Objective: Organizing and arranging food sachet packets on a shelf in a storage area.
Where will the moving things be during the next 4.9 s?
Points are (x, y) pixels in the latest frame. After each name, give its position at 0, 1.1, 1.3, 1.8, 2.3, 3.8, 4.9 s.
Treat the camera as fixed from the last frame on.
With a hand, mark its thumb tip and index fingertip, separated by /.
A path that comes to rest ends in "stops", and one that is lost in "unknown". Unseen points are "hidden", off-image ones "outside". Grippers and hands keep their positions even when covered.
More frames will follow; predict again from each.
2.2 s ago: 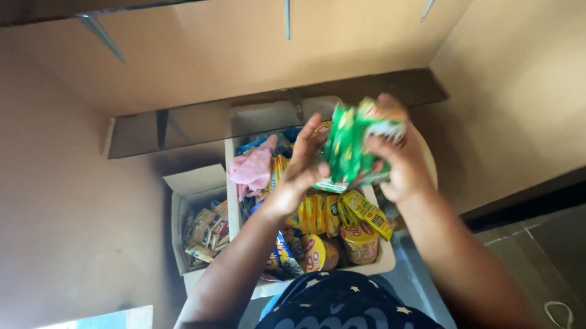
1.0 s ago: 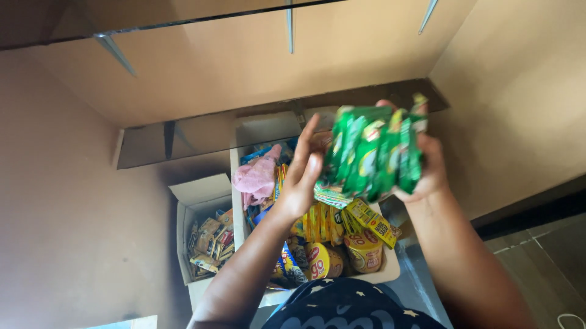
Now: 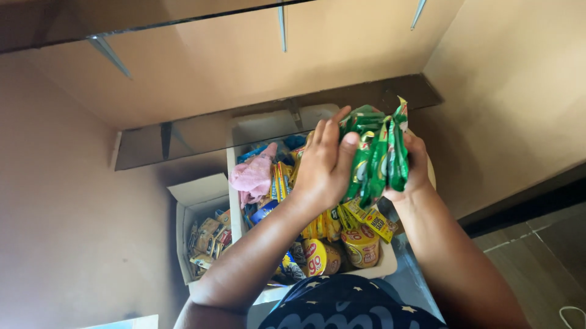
bundle of green Milo sachets: (374, 154) (438, 161) (433, 161) (405, 168) (392, 170) (364, 182) (335, 196)
left hand: (353, 131)/(346, 106) (336, 187)/(335, 176) (326, 158)/(324, 162) (338, 146)/(347, 144) (348, 148)/(355, 124) (361, 204)/(320, 153) (320, 200)/(287, 182)
right hand: (407, 134)/(370, 116) (476, 130)/(446, 115) (478, 140)/(453, 128) (461, 156)/(439, 147) (434, 190)/(413, 189) (380, 152)/(358, 162) (330, 155)/(317, 175)

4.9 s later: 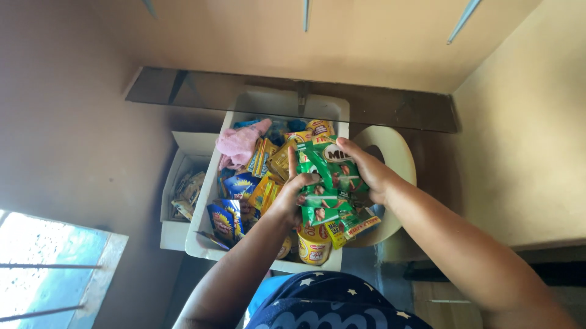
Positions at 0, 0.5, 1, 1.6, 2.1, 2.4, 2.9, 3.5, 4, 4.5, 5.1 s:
bundle of green Milo sachets: (330, 181) (326, 178) (322, 185) (283, 188) (273, 203) (279, 228) (275, 237) (282, 198) (283, 216) (290, 218) (272, 190)
left hand: (313, 179)/(290, 150) (317, 189)/(276, 142) (297, 168)/(279, 150) (249, 177)/(274, 172) (232, 204)/(254, 193) (251, 227)/(268, 177) (261, 237)/(256, 202) (276, 214)/(271, 165) (266, 237)/(291, 200) (270, 235)/(283, 199) (267, 207)/(245, 166)
right hand: (340, 139)/(320, 154) (364, 168)/(332, 162) (349, 168)/(319, 173) (318, 220)/(321, 153) (313, 196)/(330, 174) (335, 184)/(296, 192) (299, 242)/(311, 202) (290, 217)/(296, 158) (289, 231)/(287, 185) (306, 264)/(322, 202) (297, 207)/(300, 176)

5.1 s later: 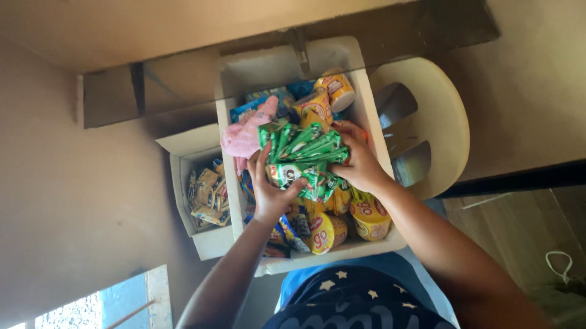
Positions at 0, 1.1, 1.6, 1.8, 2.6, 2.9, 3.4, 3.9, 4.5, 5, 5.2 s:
bundle of green Milo sachets: (304, 159) (303, 180) (298, 179) (298, 176) hidden hidden hidden hidden hidden hidden hidden
left hand: (307, 181)/(268, 143) (301, 212)/(273, 144) (287, 218)/(274, 150) (283, 208)/(274, 143) unknown
right hand: (335, 167)/(331, 132) (318, 224)/(325, 163) (314, 210)/(307, 150) (313, 211)/(308, 150) unknown

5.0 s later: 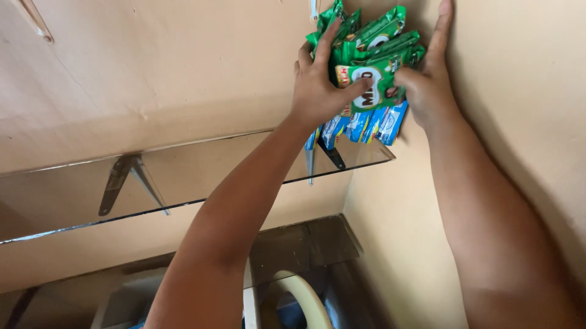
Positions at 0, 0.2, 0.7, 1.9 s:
bundle of green Milo sachets: (368, 60) (377, 52) (348, 56) (340, 66)
left hand: (369, 87)/(335, 21) (383, 70)/(351, 9) (385, 58)/(358, 15) (315, 74)/(293, 49)
right hand: (400, 80)/(452, 4) (413, 64)/outside (393, 28)/(390, 8) (378, 54)/(381, 37)

